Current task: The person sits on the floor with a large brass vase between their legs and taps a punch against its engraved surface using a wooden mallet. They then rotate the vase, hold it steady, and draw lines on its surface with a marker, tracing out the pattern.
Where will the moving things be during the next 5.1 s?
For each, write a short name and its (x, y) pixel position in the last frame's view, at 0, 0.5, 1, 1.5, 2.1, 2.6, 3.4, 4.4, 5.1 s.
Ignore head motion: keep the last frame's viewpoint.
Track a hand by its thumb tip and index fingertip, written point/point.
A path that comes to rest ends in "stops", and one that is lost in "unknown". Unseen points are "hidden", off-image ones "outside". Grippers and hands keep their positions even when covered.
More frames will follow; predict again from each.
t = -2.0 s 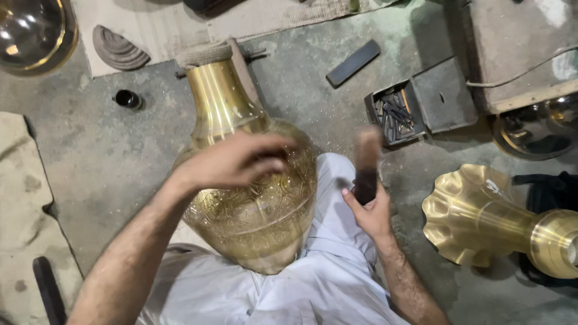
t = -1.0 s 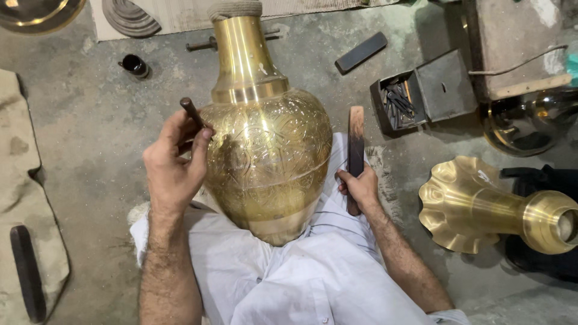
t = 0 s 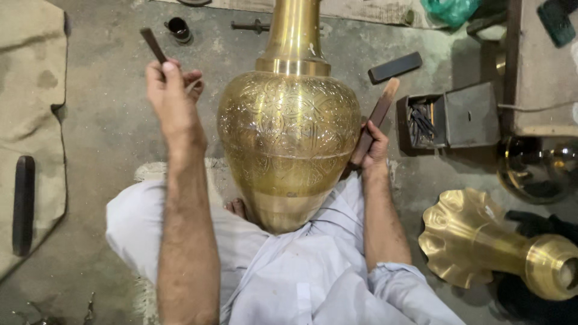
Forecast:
large engraved brass vase: (289, 125) (287, 123) (287, 120) (292, 114) (278, 110) stops
small dark metal punch: (157, 51) (199, 94) (206, 83) (207, 85) (297, 137) (307, 147) (310, 148) (306, 148) hidden
flat wooden mallet stick: (375, 122) (363, 120) (376, 125) (382, 146) (369, 165) (365, 161) (395, 148) (363, 143) (341, 124)
left hand: (171, 63)/(180, 65) (203, 92)/(211, 92) (213, 82)/(218, 87) (215, 77)/(220, 78) (294, 150)/(305, 132) (295, 159)/(316, 143) (296, 162)/(317, 144) (290, 160)/(309, 140) (283, 159)/(285, 144)
right hand: (369, 112)/(359, 112) (361, 111)/(342, 104) (367, 135)/(355, 127) (362, 168)/(364, 146) (359, 193)/(375, 178) (373, 183)/(386, 166) (373, 158)/(395, 148) (371, 158)/(378, 135) (369, 131)/(364, 107)

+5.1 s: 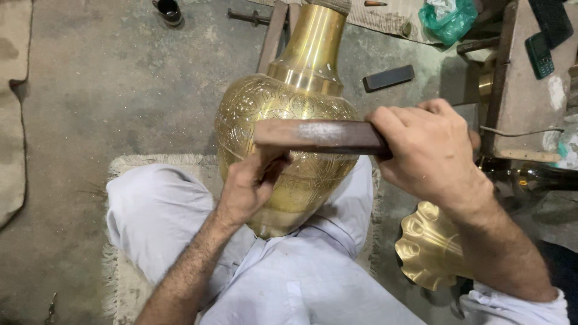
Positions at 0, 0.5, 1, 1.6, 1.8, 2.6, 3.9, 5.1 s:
small dark metal punch: hidden hidden hidden (284, 165) (265, 150) (265, 163) hidden (296, 173)
flat wooden mallet stick: (348, 138) (332, 140) (335, 139) (349, 140) (357, 128) (304, 122) (354, 157) (375, 180)
left hand: (282, 166)/(286, 151) (279, 172)/(281, 156) (283, 169)/(284, 159) (281, 171)/(284, 156) (276, 160)/(277, 147) (280, 163)/(277, 150) (295, 172)/(312, 151) (274, 182)/(293, 167)
right hand: (375, 148)/(374, 125) (364, 139)/(363, 122) (368, 138)/(366, 122) (374, 148)/(364, 126) (379, 141)/(377, 121) (330, 115)/(319, 101) (374, 167)/(380, 146) (366, 173)/(369, 156)

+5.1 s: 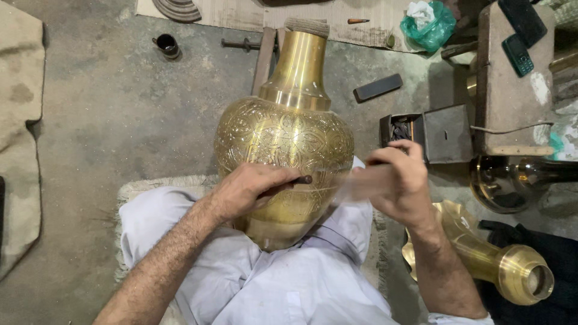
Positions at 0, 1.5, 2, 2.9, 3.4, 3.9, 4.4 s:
small dark metal punch: (298, 181) (275, 175) (268, 181) (276, 167) (282, 159) hidden hidden
flat wooden mallet stick: (372, 181) (310, 135) (287, 139) (308, 140) (353, 130) (356, 141) (317, 154)
left hand: (278, 191)/(295, 175) (280, 182)/(278, 169) (280, 184)/(268, 174) (281, 177)/(280, 166) (286, 174)/(284, 153) (286, 177)/(289, 157) (282, 186)/(273, 171)
right hand: (363, 175)/(364, 159) (343, 125)/(341, 113) (298, 121)/(305, 109) (341, 126)/(346, 114) (374, 142)/(376, 122) (379, 138)/(380, 118) (350, 136)/(352, 118)

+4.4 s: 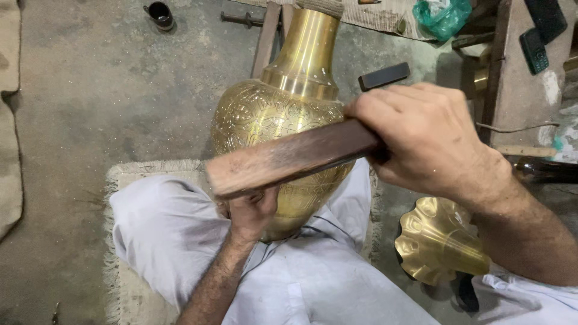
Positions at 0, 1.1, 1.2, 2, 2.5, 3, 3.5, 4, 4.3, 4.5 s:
small dark metal punch: hidden (301, 158) (301, 159) (313, 188) (319, 181) (315, 175) (270, 119) (243, 186) (271, 202) (277, 201)
flat wooden mallet stick: (316, 151) (383, 153) (404, 148) (350, 212) (372, 192) (401, 198) (402, 160) (350, 178) (354, 173) (356, 166)
left hand: (277, 178)/(268, 162) (290, 172)/(309, 151) (289, 173)/(309, 151) (292, 177)/(320, 186) (296, 175)/(326, 177) (296, 168)/(323, 172) (267, 135)/(279, 119) (254, 201)/(249, 183) (282, 212)/(273, 198) (287, 209)/(278, 197)
right hand: (353, 134)/(356, 115) (359, 174)/(372, 163) (360, 169)/(378, 156) (352, 198)/(369, 194) (348, 197)/(361, 191) (364, 191)/(380, 182) (366, 178)/(379, 172) (324, 194)/(337, 179) (324, 188)/(333, 172) (322, 183)/(332, 169)

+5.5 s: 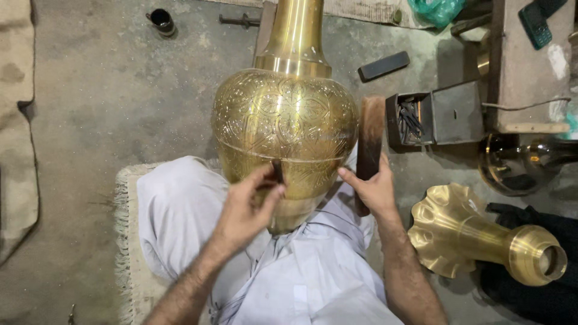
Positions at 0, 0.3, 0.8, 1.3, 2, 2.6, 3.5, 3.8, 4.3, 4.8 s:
small dark metal punch: (278, 173) (299, 144) (292, 151) (303, 158) (318, 168) (322, 186) (317, 186) (321, 188) (321, 177) (319, 179)
flat wooden mallet stick: (368, 153) (393, 156) (365, 138) (325, 153) (405, 183) (387, 222) (345, 213) (379, 233) (382, 216) (353, 198)
left hand: (283, 193)/(280, 171) (294, 161)/(301, 141) (287, 164)/(295, 147) (286, 166)/(293, 156) (284, 168)/(321, 162) (302, 170)/(326, 179) (303, 177)/(326, 188) (305, 174)/(329, 189) (305, 169)/(327, 173) (305, 165)/(328, 172)
right hand: (341, 170)/(360, 149) (370, 201)/(393, 174) (365, 174)/(384, 153) (371, 165)/(370, 141) (362, 192)/(384, 178) (346, 206)/(361, 204) (339, 207)/(356, 205) (336, 208)/(350, 209) (349, 205)/(364, 200) (348, 202)/(364, 195)

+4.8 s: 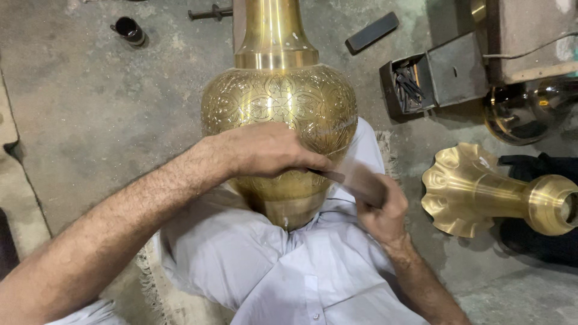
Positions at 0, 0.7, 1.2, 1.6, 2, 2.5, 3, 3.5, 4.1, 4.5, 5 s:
small dark metal punch: (325, 174) hidden hidden (259, 173) (262, 193) (261, 180) (260, 164) hidden hidden hidden (327, 163)
flat wooden mallet stick: (363, 184) (355, 151) (341, 147) (329, 113) (261, 173) (277, 157) (317, 107) (279, 165) (327, 152) (353, 172) (371, 157)
left hand: (308, 162)/(333, 165) (283, 171)/(294, 148) (272, 176)/(264, 162) (273, 175)/(255, 168) (276, 178)/(258, 177) (279, 176)/(271, 172) (275, 166)/(263, 155) (277, 176)/(272, 174) (275, 186)/(280, 171) (283, 167)/(303, 161) (297, 163)/(329, 155)
right hand: (359, 189)/(374, 179) (397, 166)/(401, 140) (409, 137)/(394, 117) (375, 99)/(383, 84) (289, 153)/(303, 133) (308, 136)/(307, 114) (363, 97)/(354, 81) (319, 127)/(318, 112) (379, 131)/(369, 112) (371, 165)/(384, 150) (355, 184)/(369, 173)

